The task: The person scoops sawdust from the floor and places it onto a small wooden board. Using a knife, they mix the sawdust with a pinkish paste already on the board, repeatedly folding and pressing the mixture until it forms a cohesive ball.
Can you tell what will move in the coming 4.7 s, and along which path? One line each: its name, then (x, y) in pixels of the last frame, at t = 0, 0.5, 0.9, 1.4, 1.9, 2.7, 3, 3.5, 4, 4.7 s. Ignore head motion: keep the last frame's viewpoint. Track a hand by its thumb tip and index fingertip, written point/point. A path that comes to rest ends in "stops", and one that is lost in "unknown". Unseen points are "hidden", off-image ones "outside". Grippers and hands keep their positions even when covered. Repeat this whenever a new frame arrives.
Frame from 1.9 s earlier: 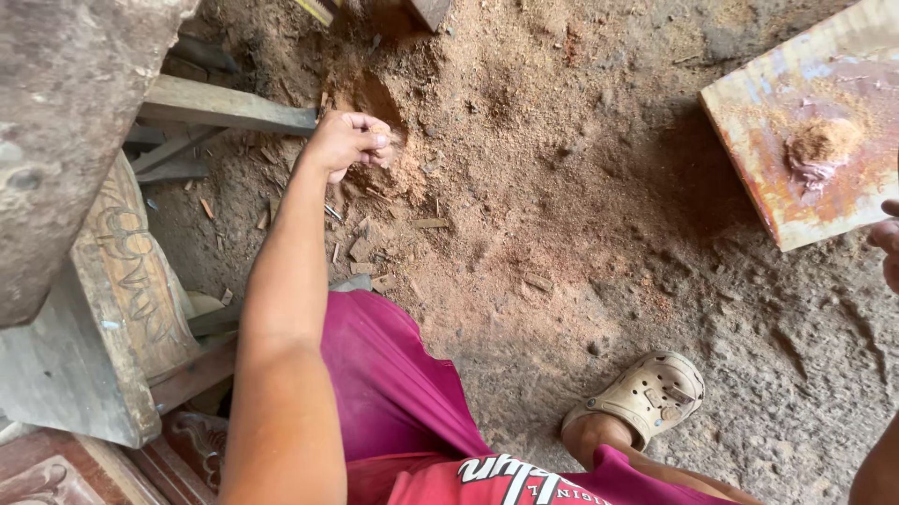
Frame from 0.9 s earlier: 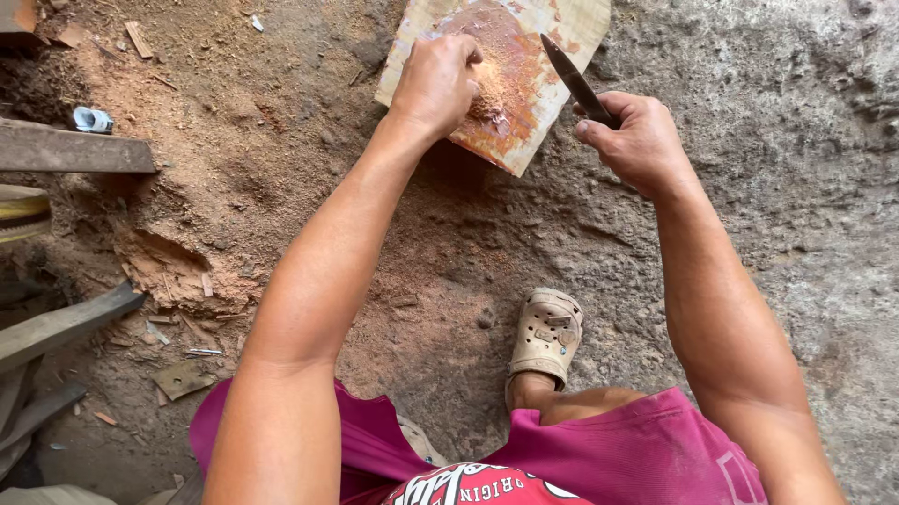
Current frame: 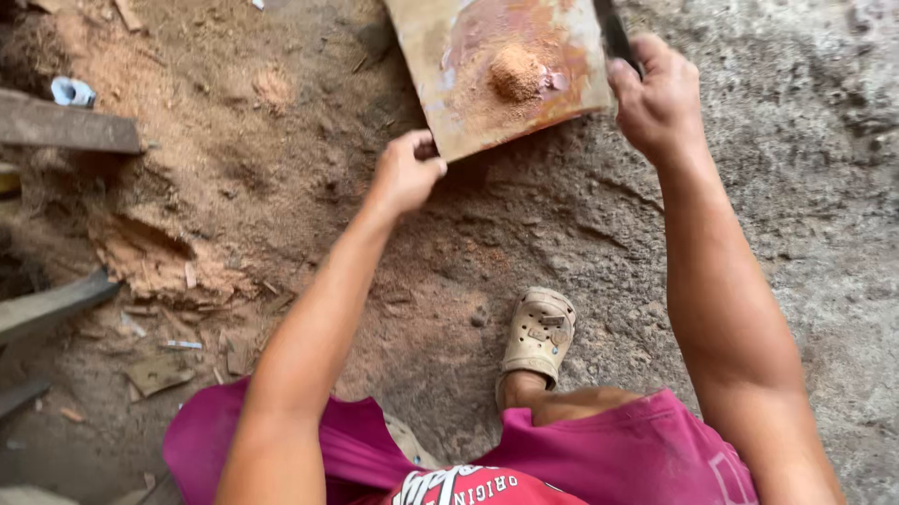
stained wooden board: (499, 49) (498, 45) (499, 45) (500, 36) (495, 48) (495, 32) (495, 26) (495, 35) (498, 34) (497, 45)
metal knife: (615, 34) (600, 91) (548, 123) (539, 119) (531, 92) (527, 74) (535, 72) (544, 72) (528, 99) (538, 109)
lump of pink paste: (521, 76) (521, 76) (518, 73) (511, 63) (510, 64) (500, 59) (505, 38) (506, 60) (506, 73) (509, 78)
left hand: (440, 159)/(435, 131) (473, 166)/(401, 64) (464, 156)/(408, 59) (467, 147)/(411, 61) (473, 157)/(405, 70) (473, 150)/(407, 56) (471, 150)/(407, 58) (474, 160)/(407, 64) (444, 135)/(403, 45) (453, 139)/(406, 44)
right hand: (618, 67)/(616, 71) (622, 120)/(611, 92) (570, 151)/(559, 117) (554, 138)/(541, 115) (554, 123)/(542, 112) (547, 114)/(535, 101) (545, 113)/(533, 95) (558, 118)/(542, 100) (543, 113)/(535, 110) (561, 135)/(554, 134)

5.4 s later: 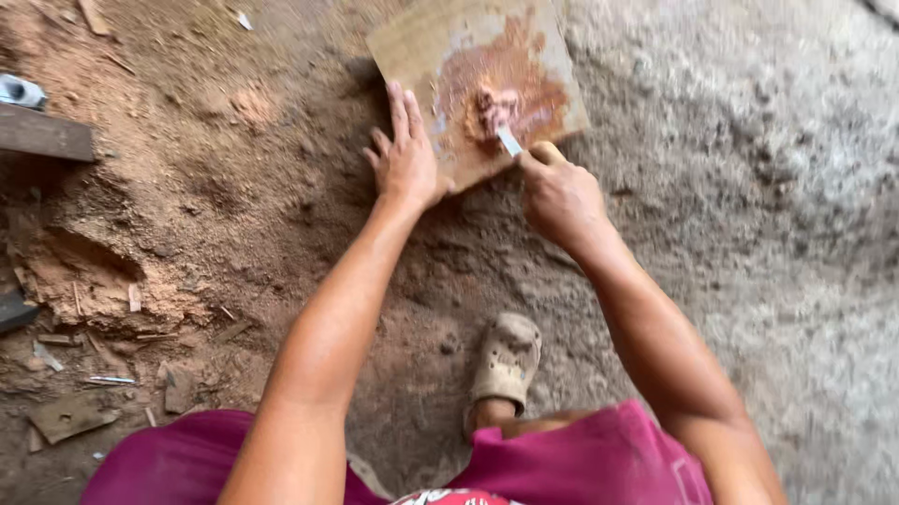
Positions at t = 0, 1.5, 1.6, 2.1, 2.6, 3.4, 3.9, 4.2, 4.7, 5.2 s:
stained wooden board: (478, 83) (468, 80) (473, 78) (475, 85) (480, 84) (476, 73) (479, 100) (476, 80) (476, 107) (472, 78)
metal knife: (513, 147) (537, 136) (529, 159) (525, 129) (507, 150) (507, 141) (505, 165) (528, 136) (508, 168) (515, 132)
lump of pink paste: (494, 111) (497, 113) (496, 117) (494, 105) (498, 113) (497, 106) (498, 131) (496, 110) (501, 131) (496, 98)
left hand: (452, 179)/(401, 81) (419, 159)/(400, 84) (446, 178)/(395, 90) (422, 162)/(401, 86) (431, 150)/(405, 71) (417, 144)/(399, 50) (426, 160)/(405, 70) (440, 165)/(401, 72) (414, 147)/(407, 75) (448, 181)/(397, 90)
right hand: (537, 165)/(522, 142) (554, 161)/(545, 149) (541, 164)/(533, 152) (535, 157)/(527, 143) (527, 153)/(515, 153) (531, 148)/(516, 146) (537, 172)/(518, 158) (548, 140)/(533, 149) (537, 169)/(517, 153) (550, 157)/(532, 151)

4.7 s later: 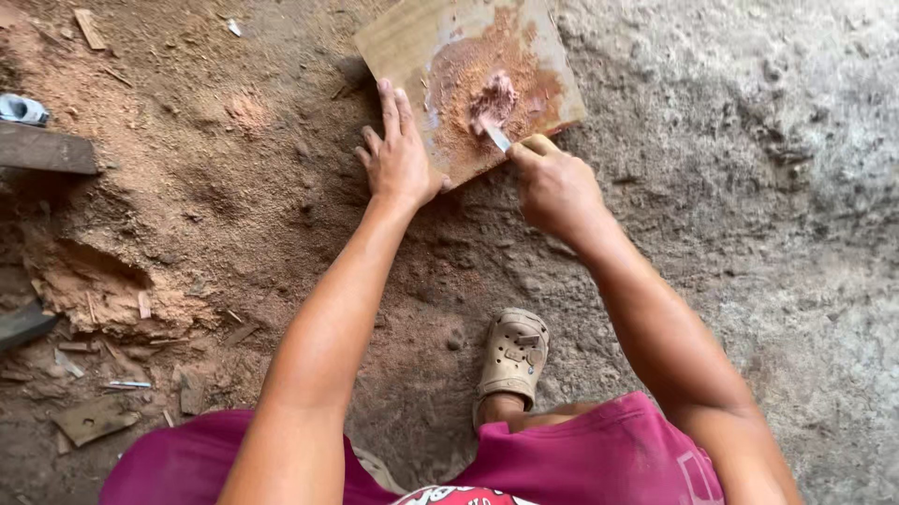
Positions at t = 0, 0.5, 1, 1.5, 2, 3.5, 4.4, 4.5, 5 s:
stained wooden board: (469, 77) (463, 46) (463, 42) (468, 50) (464, 54) (461, 46) stops
metal knife: (501, 142) (510, 103) (528, 74) (507, 114) (503, 120) (534, 106) (503, 112) (508, 112) (490, 118)
lump of pink paste: (493, 102) (488, 66) (490, 66) (491, 82) (489, 82) (493, 72) (475, 71) stops
left hand: (407, 125)/(393, 47) (443, 158)/(385, 64) (438, 151)/(387, 60) (413, 124)/(387, 39) (447, 153)/(384, 52) (429, 153)/(385, 64) (401, 132)/(386, 54) (400, 130)/(388, 55) (446, 158)/(384, 58)
right hand: (533, 141)/(511, 126) (547, 128)/(528, 122) (533, 109)/(525, 96) (535, 126)/(518, 123) (533, 129)/(518, 109) (557, 126)/(546, 121) (533, 135)/(520, 117) (521, 124)/(516, 116) (521, 149)/(504, 133)

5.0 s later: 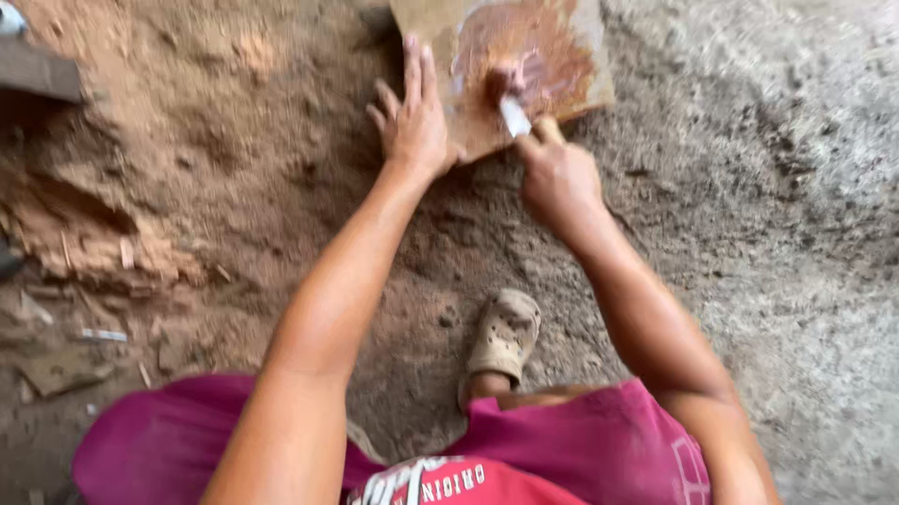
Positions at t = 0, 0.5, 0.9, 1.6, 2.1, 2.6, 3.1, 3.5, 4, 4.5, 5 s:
stained wooden board: (499, 46) (498, 57) (499, 55) (501, 51) (497, 49) (497, 61) (498, 48) (500, 64) (495, 29) (497, 52) (495, 42)
metal knife: (518, 125) (541, 101) (526, 123) (525, 116) (523, 125) (528, 115) (540, 90) (526, 136) (536, 91) (565, 108) (536, 116)
lump of pink paste: (508, 80) (514, 80) (511, 86) (521, 84) (519, 82) (515, 89) (518, 80) (521, 95) (517, 68) (519, 91) (510, 78)
left hand: (466, 159)/(419, 54) (460, 171)/(419, 67) (466, 153)/(420, 50) (463, 159)/(420, 58) (431, 126)/(418, 45) (467, 168)/(418, 63) (436, 139)/(418, 56) (455, 151)/(422, 56) (463, 151)/(417, 54) (433, 133)/(421, 49) (442, 134)/(417, 50)
right hand: (546, 159)/(530, 141) (552, 136)/(542, 128) (562, 139)/(538, 119) (554, 140)/(530, 129) (546, 141)/(531, 130) (554, 152)/(535, 131) (559, 135)/(540, 111) (557, 159)/(537, 138) (566, 132)/(551, 115) (574, 148)/(564, 132) (555, 140)/(544, 118)

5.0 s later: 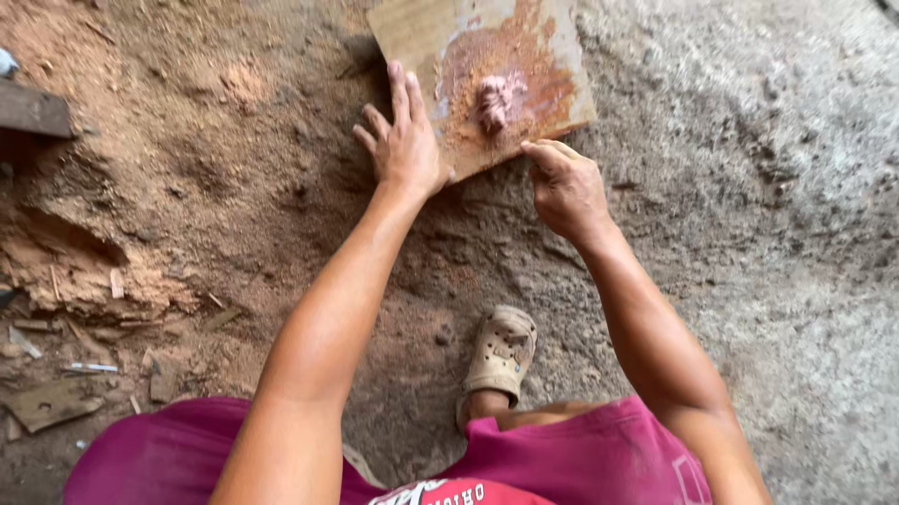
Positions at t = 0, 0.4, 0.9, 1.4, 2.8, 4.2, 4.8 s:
stained wooden board: (480, 66) (488, 83) (485, 84) (478, 63) (485, 61) (481, 74) (484, 70)
metal knife: (523, 136) (517, 141) (506, 152) (512, 127) (514, 125) (511, 135) (510, 144)
left hand: (433, 155)/(405, 76) (429, 161)/(411, 76) (424, 147)/(408, 78) (440, 169)/(403, 83) (424, 145)/(409, 76) (421, 161)/(402, 84) (450, 174)/(407, 82)

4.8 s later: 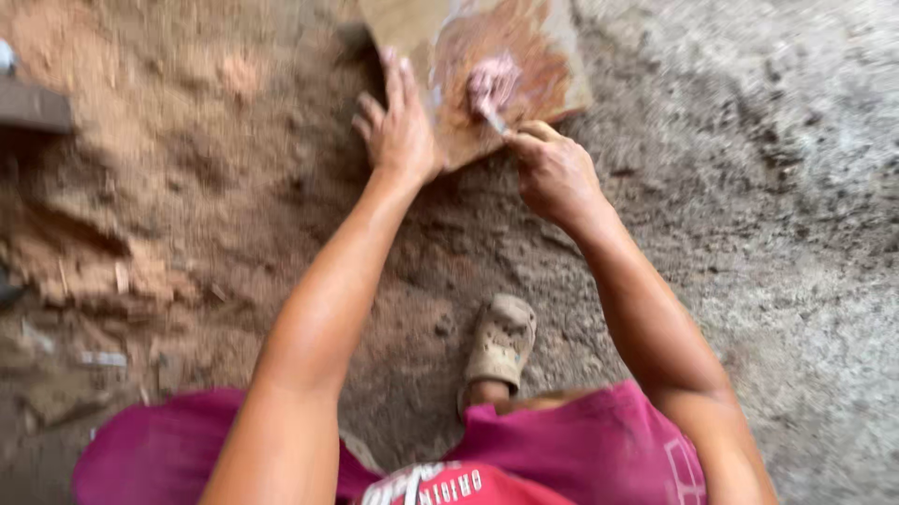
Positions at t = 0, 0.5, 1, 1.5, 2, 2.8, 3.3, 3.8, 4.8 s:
metal knife: (500, 128) (563, 140) (533, 126) (526, 130) (523, 100) (511, 105) (492, 136) (514, 117) (501, 134)
left hand: (443, 161)/(397, 68) (409, 124)/(398, 50) (408, 134)/(398, 66) (415, 140)/(396, 66) (446, 162)/(396, 65) (431, 145)/(398, 62) (419, 135)/(399, 53) (422, 149)/(399, 63) (433, 156)/(399, 73)
right hand: (534, 156)/(514, 137) (585, 146)/(568, 134) (552, 138)/(538, 122) (553, 141)/(531, 131) (550, 132)/(531, 116) (537, 124)/(521, 113) (522, 162)/(507, 132) (546, 148)/(529, 127) (531, 162)/(497, 130)

